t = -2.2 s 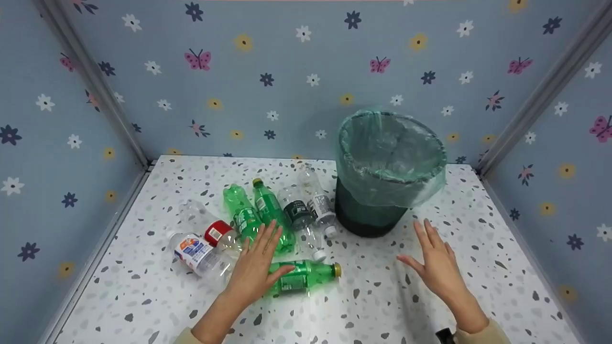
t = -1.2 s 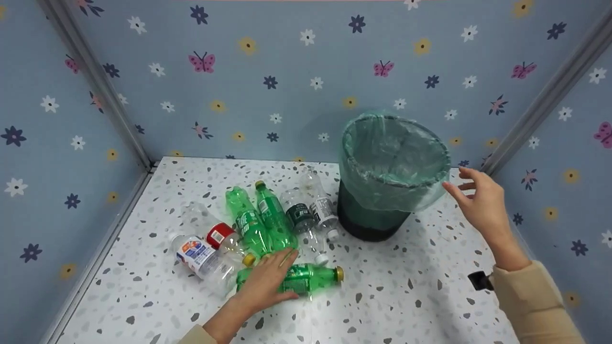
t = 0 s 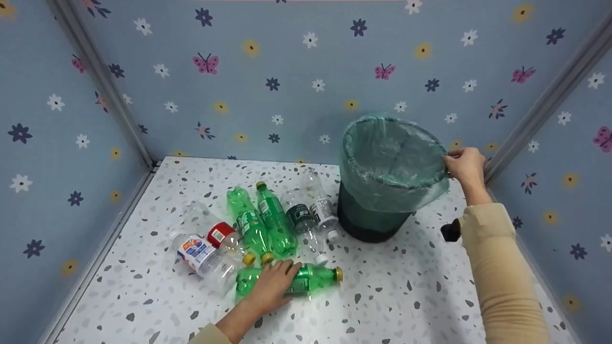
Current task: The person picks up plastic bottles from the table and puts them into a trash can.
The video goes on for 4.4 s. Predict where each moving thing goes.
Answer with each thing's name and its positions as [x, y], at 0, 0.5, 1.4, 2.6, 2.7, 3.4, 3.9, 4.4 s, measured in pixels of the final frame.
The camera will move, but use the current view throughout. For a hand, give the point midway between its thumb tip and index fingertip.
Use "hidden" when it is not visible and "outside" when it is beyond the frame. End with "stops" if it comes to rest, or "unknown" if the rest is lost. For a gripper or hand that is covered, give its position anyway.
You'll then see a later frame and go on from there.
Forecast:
green plastic bottle with yellow cap: [289, 280] [289, 279] [294, 254] [350, 162] [357, 154] [371, 150] [377, 158] [362, 162]
left hand: [290, 275] [286, 272] [293, 249] [349, 157] [358, 148] [375, 146] [380, 150] [353, 148]

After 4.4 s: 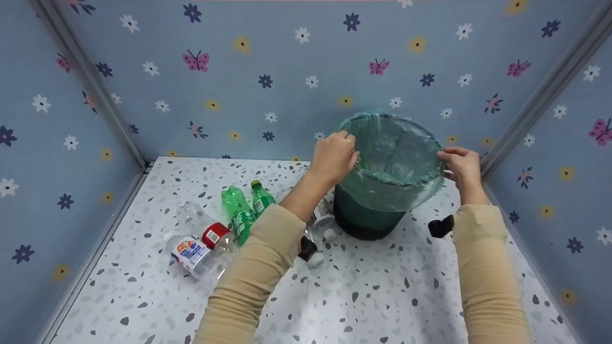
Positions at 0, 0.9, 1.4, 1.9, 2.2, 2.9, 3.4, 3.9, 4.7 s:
clear bottle with blue and orange label: [196, 259] [196, 259] [196, 259] [196, 259] [196, 259] [197, 262] [196, 261] [193, 260] [198, 246]
left hand: [348, 145] [258, 190] [207, 214] [176, 237] [172, 245] [183, 255] [178, 256] [176, 255] [181, 240]

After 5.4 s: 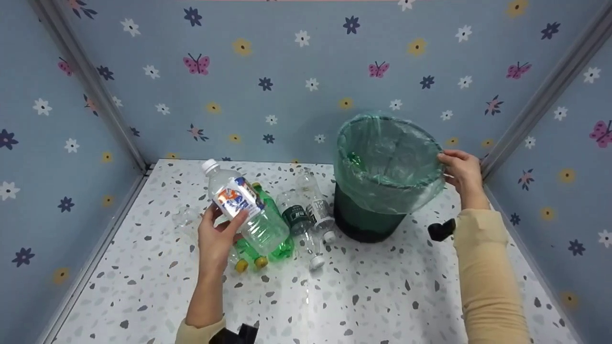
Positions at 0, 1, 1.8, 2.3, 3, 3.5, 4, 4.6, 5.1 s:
clear bottle with blue and orange label: [246, 208] [342, 139] [384, 141] [398, 175] hidden hidden hidden hidden hidden
clear bottle with red label: [194, 226] [194, 226] [194, 226] [194, 226] [194, 226] [194, 226] [194, 226] [194, 226] [209, 238]
left hand: [227, 201] [323, 133] [369, 134] [368, 148] [357, 163] [322, 181] [255, 188] [204, 211] [199, 228]

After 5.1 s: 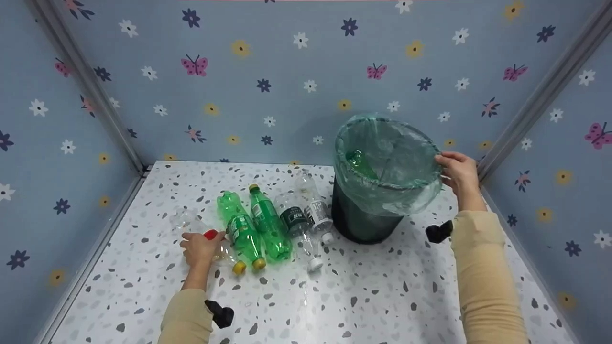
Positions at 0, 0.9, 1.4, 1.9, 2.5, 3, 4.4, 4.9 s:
clear bottle with red label: [208, 240] [205, 241] [208, 230] [225, 212] [262, 182] [305, 153] [367, 152] [378, 172]
left hand: [197, 230] [202, 238] [201, 226] [215, 207] [251, 178] [294, 148] [372, 135] [367, 126]

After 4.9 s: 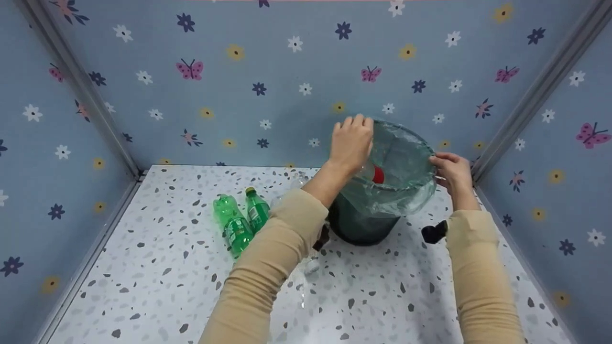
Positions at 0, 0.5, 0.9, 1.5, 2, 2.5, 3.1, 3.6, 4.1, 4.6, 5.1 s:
green plastic bottle with yellow cap: [235, 228] [235, 228] [235, 228] [235, 228] [235, 228] [236, 231] [236, 231] [235, 231] [237, 218] [246, 194] [263, 164]
left hand: [362, 128] [324, 134] [288, 155] [241, 185] [226, 204] [233, 218] [234, 220] [228, 219] [230, 208] [235, 184] [253, 158]

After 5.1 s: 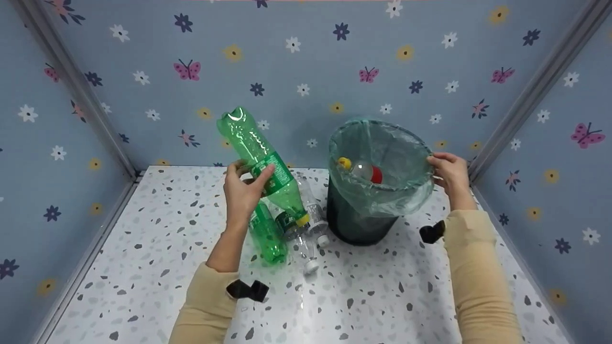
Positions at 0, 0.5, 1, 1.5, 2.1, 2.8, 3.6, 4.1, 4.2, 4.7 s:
green plastic bottle with yellow cap: [263, 164] [294, 138] [321, 133] [354, 137] [393, 178] hidden hidden hidden hidden hidden
left hand: [252, 158] [283, 138] [314, 137] [345, 138] [354, 152] [305, 181] [257, 213] [258, 223] [258, 226] [258, 229]

